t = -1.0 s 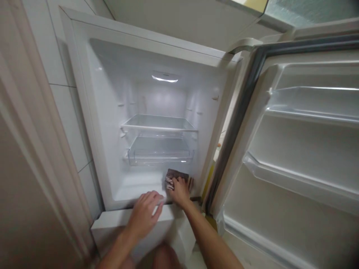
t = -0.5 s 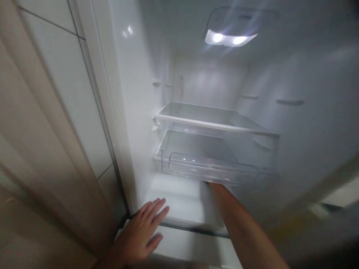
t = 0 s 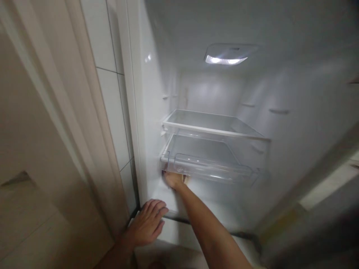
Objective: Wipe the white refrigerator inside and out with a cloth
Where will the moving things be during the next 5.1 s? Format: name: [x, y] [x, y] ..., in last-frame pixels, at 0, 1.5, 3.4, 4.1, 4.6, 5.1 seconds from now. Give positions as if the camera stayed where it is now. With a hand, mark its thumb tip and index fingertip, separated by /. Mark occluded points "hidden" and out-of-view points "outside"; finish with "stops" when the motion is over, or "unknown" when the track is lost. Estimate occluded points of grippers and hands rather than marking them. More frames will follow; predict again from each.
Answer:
brown patterned cloth: [175, 175] [178, 175] hidden [220, 191] hidden hidden
left hand: [160, 221]/[168, 212] [166, 249]/[172, 204] [158, 217]/[173, 204] [164, 219]/[173, 206] [161, 219]/[173, 204] [158, 219]/[170, 205]
right hand: [161, 176]/[162, 174] [168, 176]/[171, 171] unknown

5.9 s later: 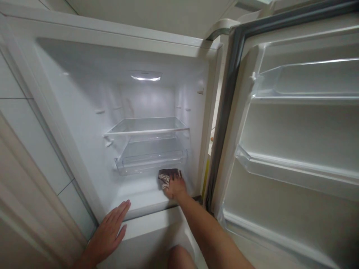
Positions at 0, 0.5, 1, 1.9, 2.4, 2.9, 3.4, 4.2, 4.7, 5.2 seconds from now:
brown patterned cloth: [169, 177] [151, 178] [133, 180] [171, 174] [154, 180] [133, 186] [164, 178] [148, 186] [136, 191] [178, 192]
left hand: [125, 223]/[130, 206] [125, 223]/[131, 203] [122, 223]/[131, 204] [126, 223]/[131, 204] [125, 223]/[131, 203] [125, 222]/[129, 205] [127, 223]/[130, 205] [126, 223]/[131, 203] [124, 222]/[130, 208] [142, 169]/[145, 157]

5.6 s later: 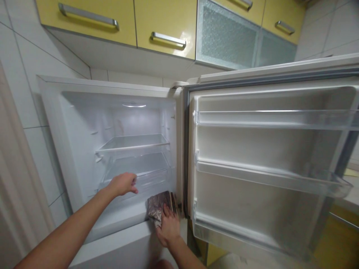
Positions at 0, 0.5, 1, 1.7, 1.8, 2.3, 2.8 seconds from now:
brown patterned cloth: [162, 205] hidden hidden [137, 213] [139, 198] [114, 228] hidden
clear plastic fridge drawer: [136, 172] [127, 236] [133, 239] [133, 244] [135, 244] [132, 239] [133, 237]
left hand: [135, 192]/[133, 185] outside outside outside outside outside outside

